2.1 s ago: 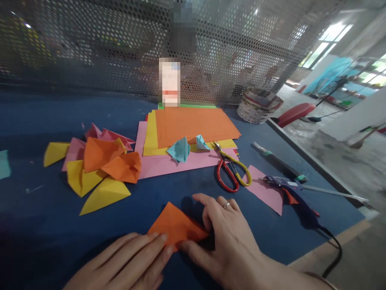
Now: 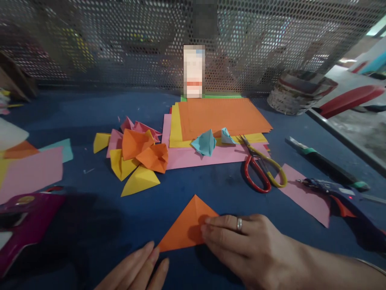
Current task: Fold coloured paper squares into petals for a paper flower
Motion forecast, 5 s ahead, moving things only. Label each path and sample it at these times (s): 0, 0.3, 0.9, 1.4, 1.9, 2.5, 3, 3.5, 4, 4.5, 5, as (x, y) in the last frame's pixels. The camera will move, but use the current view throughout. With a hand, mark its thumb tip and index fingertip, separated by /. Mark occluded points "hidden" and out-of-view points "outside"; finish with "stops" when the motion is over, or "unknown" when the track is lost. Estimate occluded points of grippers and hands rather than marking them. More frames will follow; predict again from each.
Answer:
small orange paper square: (194, 227) (193, 227) (195, 228) (197, 230) (198, 227) (198, 229) (198, 231) (200, 239) (197, 236) (192, 235) (199, 236)
right hand: (226, 255)/(206, 250) (225, 255)/(207, 250) (225, 258)/(206, 252) (224, 259)/(212, 252) (223, 270)/(218, 262) (249, 262)/(228, 254) (269, 257)/(242, 254) (249, 227)/(227, 221) (197, 230)/(195, 202) (205, 232)/(204, 239) (221, 247)/(215, 266)

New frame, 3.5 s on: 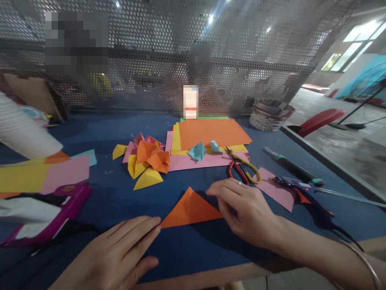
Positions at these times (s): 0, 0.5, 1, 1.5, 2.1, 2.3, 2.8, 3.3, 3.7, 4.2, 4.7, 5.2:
left hand: (153, 255)/(162, 232) (152, 255)/(162, 231) (148, 245)/(160, 224) (174, 239)/(185, 229) (150, 230)/(185, 211) (161, 240)/(183, 203) (168, 227)/(177, 228) (167, 207)/(166, 213) (168, 205)/(168, 210) (166, 205)/(170, 194) (172, 202)/(165, 217) (171, 202)/(161, 218)
right hand: (222, 197)/(208, 195) (189, 207)/(188, 188) (194, 205)/(193, 206) (205, 214)/(201, 228) (209, 206)/(202, 218) (212, 209)/(205, 219) (199, 218)/(205, 222) (196, 199)/(200, 201) (197, 198)/(198, 198) (196, 198)/(193, 201) (198, 197)/(199, 203) (197, 197)/(198, 203)

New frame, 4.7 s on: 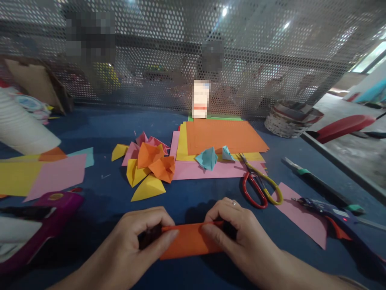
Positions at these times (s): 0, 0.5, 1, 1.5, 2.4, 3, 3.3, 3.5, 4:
small orange paper square: (191, 241) (191, 242) (192, 246) (192, 251) (195, 249) (195, 245) (194, 248) (194, 249) (193, 251)
left hand: (176, 227)/(166, 246) (175, 228)/(161, 248) (175, 228)/(163, 249) (173, 234)/(161, 259) (176, 265)/(197, 259) outside/(198, 272) outside/(195, 279) outside/(192, 281) outside/(194, 283)
right hand: (208, 223)/(210, 233) (207, 222)/(208, 232) (206, 224)/(209, 235) (209, 228)/(211, 239) (207, 229)/(209, 238) (202, 250)/(197, 222) (200, 259)/(195, 219) (199, 259)/(195, 219) (209, 257)/(197, 217)

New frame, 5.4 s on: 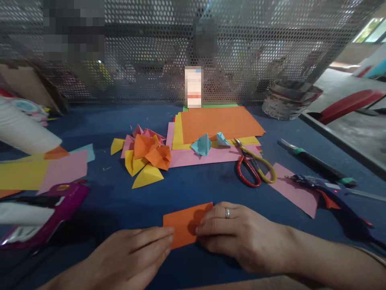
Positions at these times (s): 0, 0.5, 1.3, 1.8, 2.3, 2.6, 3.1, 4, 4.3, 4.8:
small orange paper square: (189, 226) (188, 228) (187, 229) (183, 229) (180, 226) (182, 227) (188, 229) stops
left hand: outside/(174, 253) (129, 276)/(161, 257) (145, 236)/(175, 236) (144, 237)/(170, 240) (147, 238)/(169, 243) (147, 239)/(170, 242) (141, 240)/(175, 236) (144, 236)/(174, 238) (145, 238)/(176, 237) (143, 233)/(172, 236)
right hand: (213, 249)/(201, 247) (213, 246)/(200, 250) (201, 257)/(191, 256) (193, 261)/(184, 258) (184, 260)/(170, 256) (181, 261)/(167, 258) (217, 249)/(203, 253) (203, 217)/(192, 199) (192, 220)/(188, 193) (201, 207)/(190, 199)

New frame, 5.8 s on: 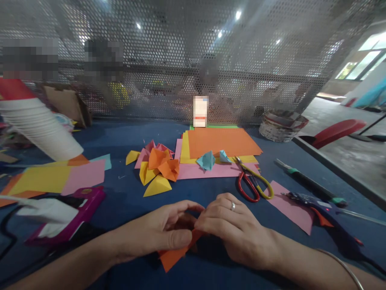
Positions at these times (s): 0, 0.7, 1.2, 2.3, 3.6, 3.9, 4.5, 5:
small orange paper square: (184, 242) (185, 242) (184, 242) (186, 215) (194, 220) stops
left hand: (192, 235)/(209, 210) (196, 246)/(208, 216) (189, 252)/(206, 215) (185, 203)/(189, 192) (180, 218)/(174, 228) (177, 213)/(174, 225) (179, 210)/(175, 221) (179, 209)/(175, 219)
right hand: (215, 223)/(196, 230) (215, 221)/(200, 233) (212, 233)/(196, 234) (210, 221)/(200, 223) (207, 212)/(215, 220) (210, 209)/(211, 216) stops

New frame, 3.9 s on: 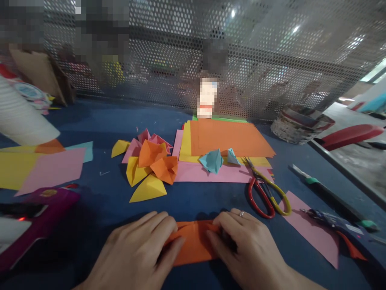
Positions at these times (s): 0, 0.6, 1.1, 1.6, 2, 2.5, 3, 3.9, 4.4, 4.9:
small orange paper square: (195, 242) (195, 240) (195, 240) (195, 240) (195, 241) (191, 240) (194, 244) (194, 248) (191, 248) (181, 252)
left hand: (173, 232)/(168, 248) (175, 228)/(168, 244) (175, 227)/(169, 241) (178, 255)/(193, 256) (174, 273)/(193, 259) (175, 281)/(191, 267) outside/(173, 278) (122, 283)/(165, 282) (173, 247)/(180, 256) (164, 241)/(163, 256)
right hand: (216, 228)/(217, 239) (215, 224)/(217, 236) (218, 225)/(220, 237) (215, 224)/(219, 238) (217, 225)/(214, 222) (204, 246)/(202, 247) (215, 249)/(213, 236) (223, 247)/(221, 241) (202, 263)/(213, 265) (173, 280)/(194, 283)

